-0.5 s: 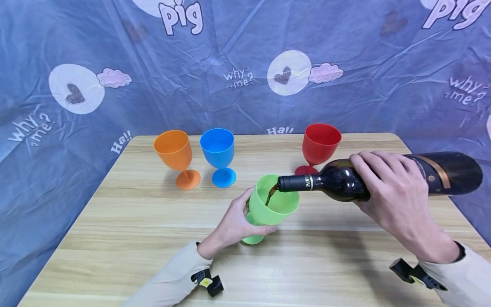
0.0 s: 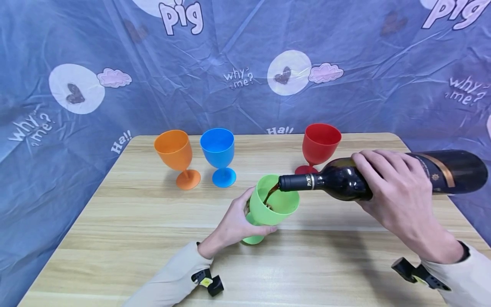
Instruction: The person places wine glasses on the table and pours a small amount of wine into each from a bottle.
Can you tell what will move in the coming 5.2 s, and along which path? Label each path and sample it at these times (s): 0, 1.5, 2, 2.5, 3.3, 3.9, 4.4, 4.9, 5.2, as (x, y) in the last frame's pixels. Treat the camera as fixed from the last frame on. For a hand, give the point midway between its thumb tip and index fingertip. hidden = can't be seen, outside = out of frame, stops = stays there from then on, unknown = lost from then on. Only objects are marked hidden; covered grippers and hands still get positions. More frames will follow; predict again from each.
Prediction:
dark glass wine bottle: (382, 177) (383, 175) (381, 175) (380, 175) (373, 178) (356, 188) (352, 189) (346, 193) (345, 192)
right hand: (364, 168) (363, 167) (361, 167) (361, 168) (355, 172) (343, 186) (341, 187) (339, 190) (337, 191)

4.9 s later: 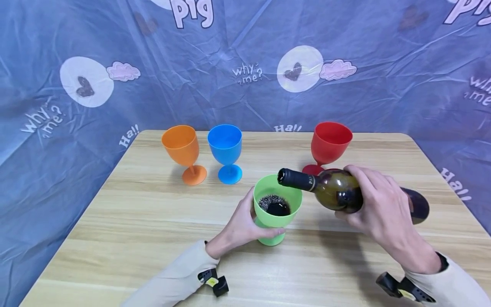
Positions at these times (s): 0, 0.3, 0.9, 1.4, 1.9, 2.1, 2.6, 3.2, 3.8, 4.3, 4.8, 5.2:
green plastic goblet: (276, 208) (276, 208) (276, 207) (274, 207) (272, 206) (270, 205) (265, 195) (277, 165) (277, 151) stops
dark glass wine bottle: (357, 194) (356, 194) (376, 186) (382, 189) (389, 191) (390, 191) (389, 192) (387, 194) (387, 195) (387, 198) (386, 199) (382, 199)
left hand: (284, 209) (285, 208) (284, 209) (282, 208) (280, 206) (279, 205) (275, 195) (285, 163) (284, 147) stops
right hand: (350, 192) (348, 192) (362, 183) (369, 185) (377, 188) (379, 188) (381, 190) (387, 193) (387, 195) (387, 198) (385, 200) (381, 199)

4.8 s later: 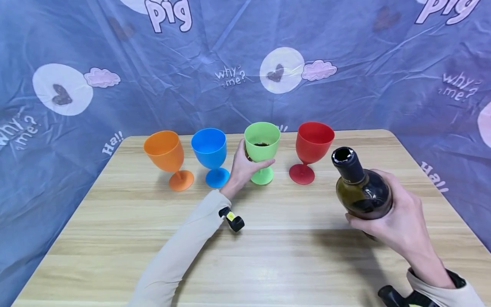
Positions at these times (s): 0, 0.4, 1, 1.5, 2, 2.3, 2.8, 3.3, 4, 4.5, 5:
dark glass wine bottle: (365, 196) (362, 196) (360, 197) (360, 198) (360, 198) (359, 198) (359, 200) stops
left hand: (268, 146) (268, 147) (269, 148) (269, 148) (268, 149) (263, 156) (247, 177) (225, 181) (213, 164) (215, 156) (215, 153)
right hand: (365, 197) (361, 197) (361, 198) (360, 199) (360, 200) (359, 200) (359, 201) (356, 202) stops

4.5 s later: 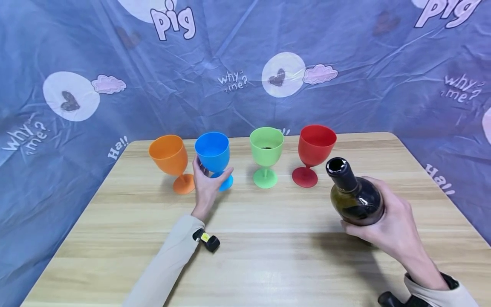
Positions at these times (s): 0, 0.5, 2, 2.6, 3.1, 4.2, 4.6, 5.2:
blue plastic goblet: (214, 159) (214, 160) (232, 166) (237, 189) (248, 199) (255, 208) (257, 210) (259, 214)
dark glass wine bottle: (358, 203) (359, 203) (352, 203) (349, 200) (349, 194) (358, 183) (356, 180) (352, 180)
left hand: (218, 159) (218, 156) (237, 164) (244, 185) (254, 197) (263, 207) (265, 210) (269, 212)
right hand: (358, 204) (358, 205) (352, 203) (349, 198) (346, 193) (347, 178) (344, 177) (339, 175)

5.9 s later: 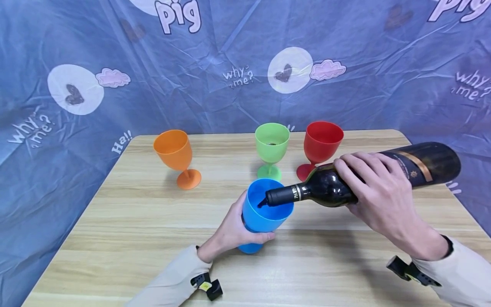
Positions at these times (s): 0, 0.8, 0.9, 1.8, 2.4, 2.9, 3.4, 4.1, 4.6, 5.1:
blue plastic goblet: (265, 211) (266, 213) (266, 213) (272, 210) (272, 210) (270, 211) (269, 212) (260, 205) (252, 198) (233, 180)
dark glass wine bottle: (362, 178) (369, 176) (370, 175) (376, 166) (366, 173) (350, 184) (354, 184) (360, 186) (366, 185) (369, 187)
left hand: (276, 210) (276, 211) (276, 212) (280, 209) (281, 209) (280, 211) (279, 211) (269, 204) (261, 198) (242, 178)
right hand: (350, 173) (354, 170) (356, 170) (361, 161) (352, 171) (342, 183) (345, 182) (353, 185) (357, 184) (366, 188)

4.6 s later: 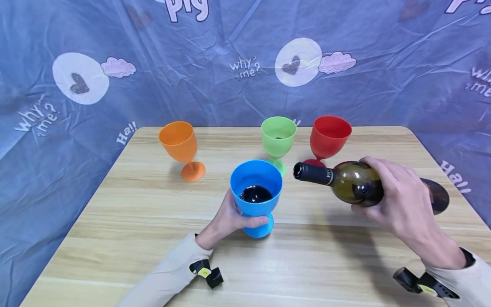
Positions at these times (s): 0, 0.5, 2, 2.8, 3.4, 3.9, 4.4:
blue plastic goblet: (257, 195) (238, 176) (227, 152) (228, 148) stops
dark glass wine bottle: (374, 186) (377, 188) (393, 193) (390, 191) (387, 194) (389, 195) (392, 197)
left hand: (265, 196) (247, 174) (232, 144) stops
right hand: (365, 185) (374, 188) (390, 194) (387, 194) (383, 197) (385, 198) (388, 201)

